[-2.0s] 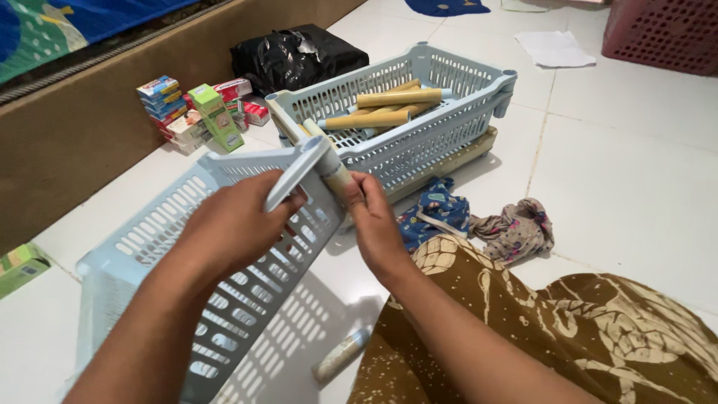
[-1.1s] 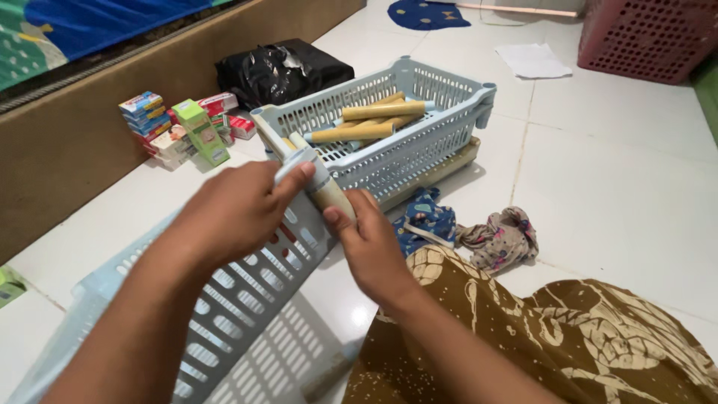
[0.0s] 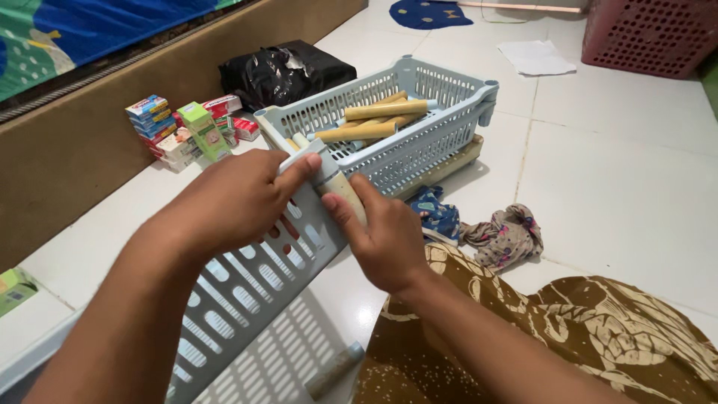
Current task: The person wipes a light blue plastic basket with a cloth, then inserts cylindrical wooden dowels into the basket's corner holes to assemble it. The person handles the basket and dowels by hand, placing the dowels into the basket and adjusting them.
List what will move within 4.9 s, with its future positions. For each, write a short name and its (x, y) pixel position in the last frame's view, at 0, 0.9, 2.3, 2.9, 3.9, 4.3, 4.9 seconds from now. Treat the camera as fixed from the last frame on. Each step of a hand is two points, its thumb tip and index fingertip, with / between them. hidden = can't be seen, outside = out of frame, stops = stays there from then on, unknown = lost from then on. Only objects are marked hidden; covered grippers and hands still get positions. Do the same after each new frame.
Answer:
light blue plastic basket: (196, 292) (158, 295) (178, 298) (170, 269) (175, 303) (170, 301) (174, 307)
short worn beige dowel: (346, 200) (276, 298) outside hidden hidden hidden hidden
short worn beige dowel with blue tip: (333, 371) (333, 371) (327, 301) (331, 288) (358, 222) (355, 222) (346, 239)
left hand: (321, 159)/(294, 210) (235, 245)/(228, 255) (213, 265)/(204, 242) (219, 264)/(208, 234) (291, 254)/(288, 238) (306, 239)/(288, 260) (308, 187)/(294, 214)
right hand: (330, 198)/(345, 203) (278, 294)/(273, 285) (337, 315)/(340, 295) (338, 304)/(341, 289) (365, 224)/(362, 215) (357, 229)/(357, 214) (371, 233)/(345, 268)

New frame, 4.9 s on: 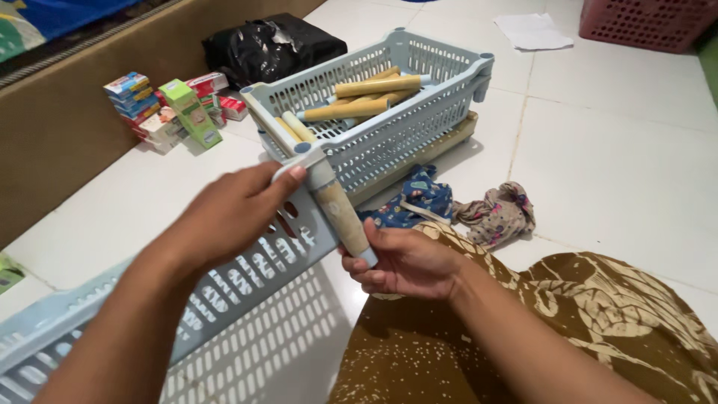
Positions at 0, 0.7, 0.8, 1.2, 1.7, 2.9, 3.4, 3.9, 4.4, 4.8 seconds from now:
light blue plastic basket: (168, 292) (176, 296) (177, 289) (145, 245) (143, 244) (147, 310) (160, 309) (164, 312) (167, 302) (174, 269)
short worn beige dowel with blue tip: (343, 220) (332, 215) (324, 230) (295, 264) (250, 337) hidden hidden hidden hidden hidden
short worn beige dowel: hidden hidden hidden hidden hidden (354, 232) (339, 235) (342, 251) (338, 270) (326, 276)
left hand: (303, 167)/(289, 196) (276, 133)/(291, 155) (272, 139)/(269, 172) (267, 204)/(244, 192) (248, 232)/(220, 217) (288, 252)/(261, 279) (308, 250)/(292, 259) (323, 273)/(314, 269) (302, 300)/(304, 281) (287, 302)/(297, 276)
right hand: (369, 214)/(343, 250) (356, 215)/(342, 234) (350, 226)/(336, 240) (322, 304)/(316, 305) (362, 381)/(353, 345) (373, 218)/(361, 233) (356, 223)/(339, 237) (346, 222)/(344, 252) (320, 248)/(323, 270) (309, 258)/(312, 274)

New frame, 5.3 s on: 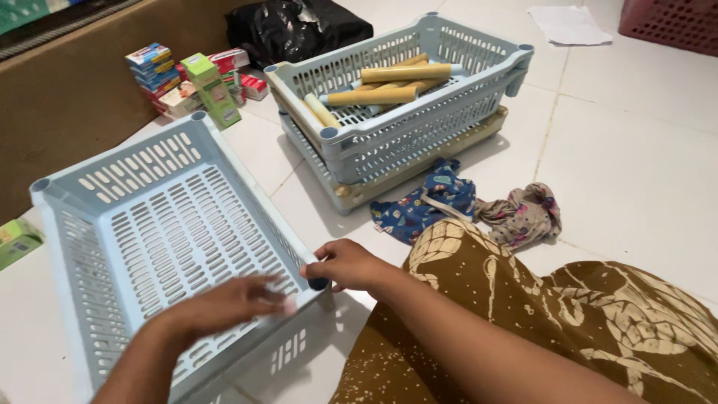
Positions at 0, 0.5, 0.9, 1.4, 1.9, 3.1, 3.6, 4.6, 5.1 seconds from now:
light blue plastic basket: (179, 247) (164, 267) (153, 267) (180, 250) (144, 238) (127, 269) (250, 153) stops
long yellow dowel with blue tip: (369, 98) (369, 98) (369, 98) (369, 98) (369, 98) (369, 98) (369, 98) (360, 99) (418, 69)
left hand: (292, 306)/(278, 281) (276, 277)/(256, 243) (266, 270)/(243, 242) (88, 314)/(18, 328) (125, 318)/(119, 329) (177, 275)/(191, 281) (319, 128)/(320, 127) (395, 77)/(396, 88) (439, 103)/(440, 101)
right hand: (303, 271)/(313, 265) (258, 338)/(281, 337) (248, 345)/(264, 342) (286, 290)/(295, 287) (297, 241)/(324, 232) (296, 192)/(293, 194) (374, 147)/(368, 119) (479, 148)/(473, 128) (437, 83)/(423, 101)

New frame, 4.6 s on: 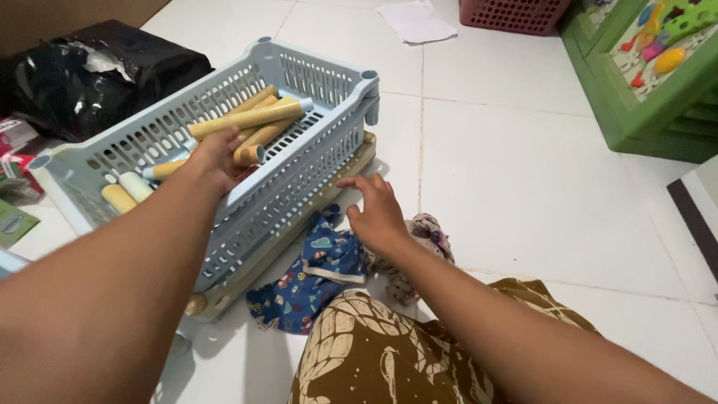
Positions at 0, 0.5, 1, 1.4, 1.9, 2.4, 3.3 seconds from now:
long yellow dowel with blue tip: (208, 163) (240, 142) (275, 188) (277, 198) (309, 176) (388, 203) (350, 224)
pair of yellow and cream dowels: (129, 196) (129, 196) (156, 211) (161, 201) (167, 109) (360, 200) (372, 245)
left hand: (240, 129)/(250, 138) (273, 193)/(277, 185) (198, 207)/(182, 201) (203, 215)/(191, 214) (200, 151)/(201, 147) (359, 259)/(321, 199) (253, 145)/(235, 120)
right hand: (356, 207)/(342, 184) (269, 157)/(263, 178) (259, 206)/(265, 202) (264, 217)/(274, 208) (275, 179)/(285, 181) (355, 195)/(354, 195) (358, 231)/(378, 204)

